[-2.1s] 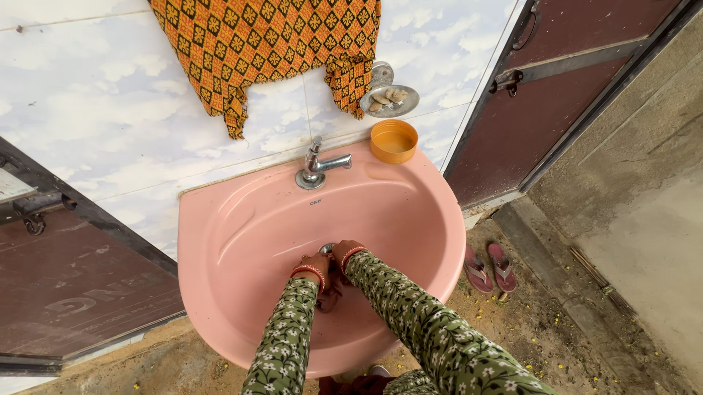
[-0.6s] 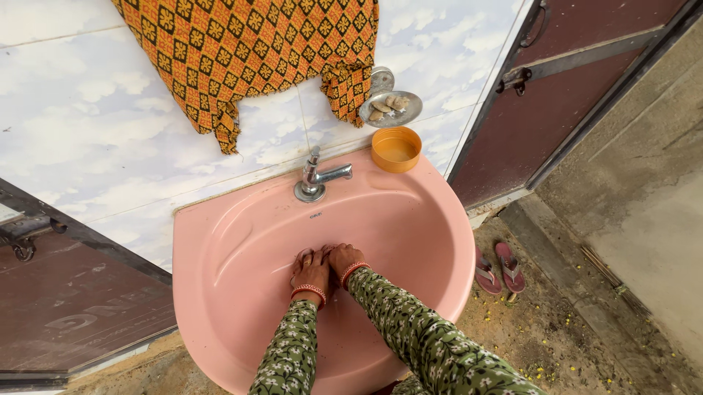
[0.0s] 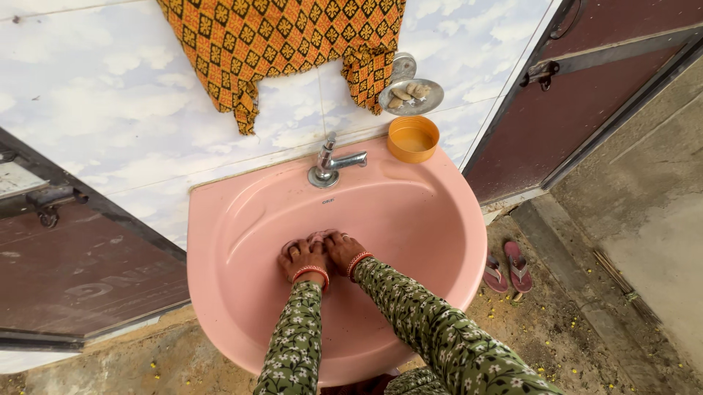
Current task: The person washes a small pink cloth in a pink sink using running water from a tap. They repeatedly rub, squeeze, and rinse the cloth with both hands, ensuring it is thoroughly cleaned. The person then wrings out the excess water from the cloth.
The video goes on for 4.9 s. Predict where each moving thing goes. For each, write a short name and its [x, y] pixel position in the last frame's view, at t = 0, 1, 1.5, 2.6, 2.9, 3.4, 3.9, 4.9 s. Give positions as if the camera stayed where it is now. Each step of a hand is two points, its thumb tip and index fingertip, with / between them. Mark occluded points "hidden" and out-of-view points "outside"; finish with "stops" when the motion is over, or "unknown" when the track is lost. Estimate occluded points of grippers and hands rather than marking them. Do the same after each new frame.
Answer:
small pink cloth: [317, 244] [339, 313] [375, 296] [356, 249] [356, 261] [357, 292] [353, 308] [344, 255]
left hand: [319, 256]/[316, 236] [334, 313]/[326, 289] [361, 290]/[361, 277] [348, 251]/[344, 245] [346, 268]/[348, 249] [344, 280]/[347, 266] [341, 292]/[340, 279] [333, 253]/[333, 254]
right hand: [334, 259]/[329, 239] [356, 296]/[358, 289] [384, 279]/[386, 269] [363, 255]/[362, 233] [366, 253]/[366, 242] [378, 286]/[370, 269] [368, 296]/[366, 293] [349, 261]/[353, 240]

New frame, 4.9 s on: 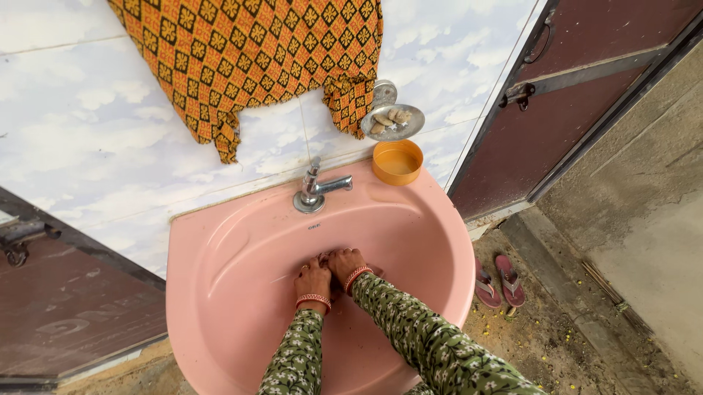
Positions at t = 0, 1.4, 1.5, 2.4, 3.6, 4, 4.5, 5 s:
small pink cloth: [333, 279] [332, 339] [332, 338] [331, 305] [333, 303] [332, 327] [331, 336] [317, 303]
left hand: [322, 277]/[322, 277] [330, 336]/[323, 318] [327, 330]/[320, 315] [321, 298]/[319, 283] [318, 289]/[319, 279] [315, 296]/[315, 293] [315, 306]/[315, 303] [309, 301]/[300, 283]
right hand: [338, 284]/[342, 262] [352, 325]/[349, 310] [353, 328]/[350, 313] [341, 303]/[334, 281] [333, 286]/[333, 276] [344, 315]/[341, 303] [345, 322]/[343, 313] [314, 302]/[314, 283]

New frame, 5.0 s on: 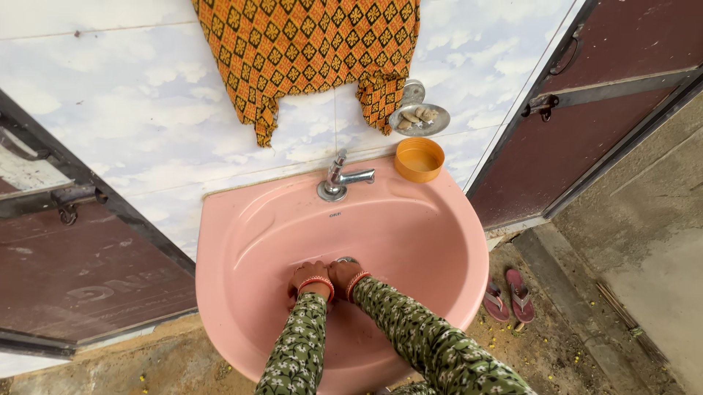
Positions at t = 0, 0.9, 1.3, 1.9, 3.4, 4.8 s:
small pink cloth: [330, 290] [332, 271] [337, 307] [337, 324] [333, 271] [339, 273]
left hand: [323, 286]/[315, 270] [322, 267]/[318, 256] [322, 281]/[322, 279] [335, 324]/[328, 310] [323, 270]/[323, 265] [332, 277]/[330, 258]
right hand: [328, 289]/[328, 271] [330, 279]/[331, 255] [340, 292]/[340, 281] [357, 320]/[358, 310] [338, 288]/[340, 265] [354, 284]/[349, 260]

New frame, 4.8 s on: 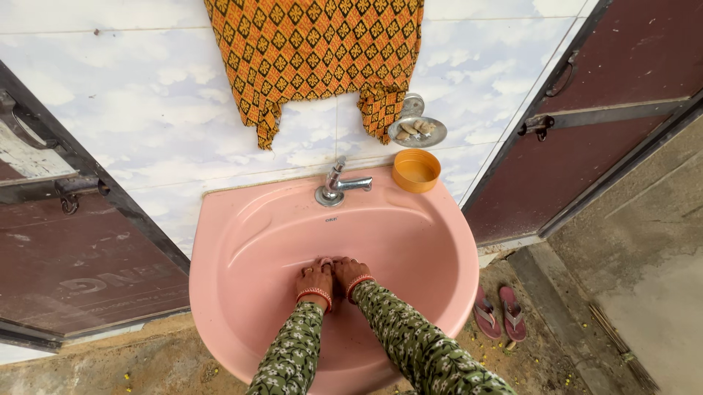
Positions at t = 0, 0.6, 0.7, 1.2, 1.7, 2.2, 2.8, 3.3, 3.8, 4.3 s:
small pink cloth: [332, 279] [329, 267] [329, 271] [331, 320] [327, 322] [287, 264] [325, 273] [326, 320] [335, 321] [332, 283]
left hand: [324, 281]/[324, 263] [323, 274]/[322, 259] [324, 278]/[321, 261] [331, 302]/[325, 291] [314, 316]/[309, 304] [294, 282]/[290, 265] [322, 310]/[327, 275] [330, 327]/[328, 301] [336, 328]/[339, 301] [325, 301]/[329, 267]
right hand: [346, 291]/[342, 266] [338, 283]/[337, 255] [338, 285]/[337, 262] [343, 310]/[337, 292] [336, 321]/[322, 297] [312, 285]/[299, 268] [341, 292]/[340, 280] [353, 311]/[342, 300] [355, 309]/[358, 299] [348, 280]/[347, 270]

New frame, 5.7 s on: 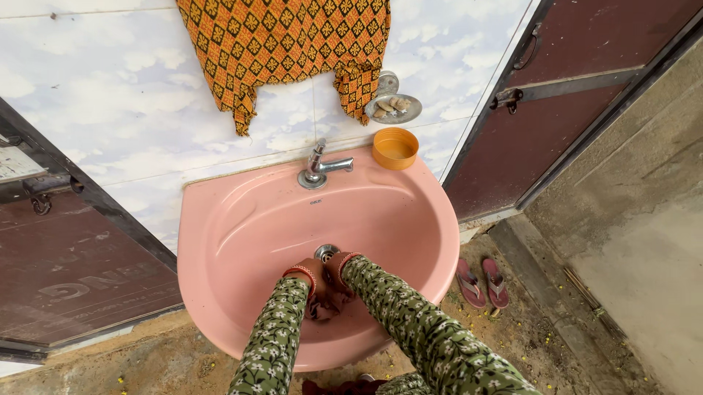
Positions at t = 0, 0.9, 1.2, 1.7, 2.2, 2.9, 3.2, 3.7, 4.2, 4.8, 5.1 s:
small pink cloth: [325, 304] [327, 286] [327, 285] [324, 293] [340, 309] [371, 272] [362, 249] [359, 250] [366, 281] [360, 302] [379, 273]
left hand: [325, 297]/[320, 283] [322, 281]/[323, 259] [319, 281]/[323, 255] [316, 290]/[327, 261] [343, 309]/[344, 291] [360, 279]/[361, 250] [349, 262]/[352, 238] [351, 271]/[354, 242] [361, 287]/[361, 266] [363, 300]/[362, 283] [373, 286]/[372, 258]
right hand: [351, 294]/[344, 283] [331, 283]/[332, 265] [339, 291]/[333, 272] [342, 292]/[338, 272] [372, 297]/[368, 286] [377, 254]/[376, 247] [368, 245]/[366, 237] [371, 254]/[372, 242] [380, 269]/[384, 258] [383, 290]/[384, 280] [391, 258]/[395, 249]

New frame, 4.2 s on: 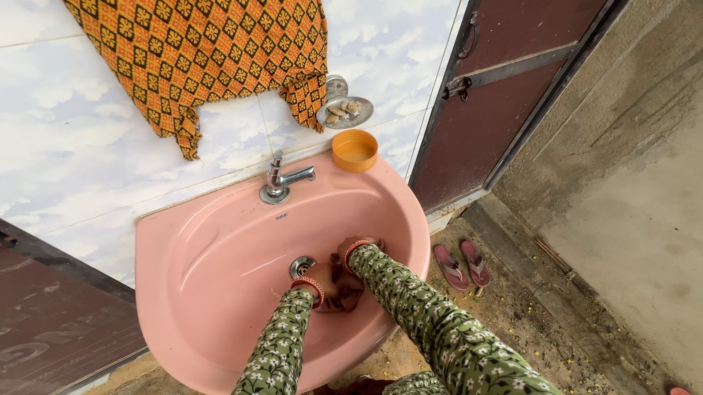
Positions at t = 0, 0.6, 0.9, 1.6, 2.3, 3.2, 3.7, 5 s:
small pink cloth: [345, 287] [342, 310] [357, 277] [351, 248] [354, 252] [351, 244] [352, 236] [311, 252]
left hand: [341, 294]/[339, 273] [343, 308]/[341, 291] [352, 292]/[348, 263] [371, 281]/[362, 250] [361, 288]/[359, 246] [369, 281]/[361, 248] [368, 283]/[363, 250] [318, 279]/[305, 256]
right hand: [357, 274]/[360, 262] [362, 295]/[363, 284] [366, 261]/[370, 251] [357, 236]/[364, 220] [362, 231]/[368, 220] [347, 232]/[358, 191] [353, 242]/[370, 226] [320, 265]/[329, 234]

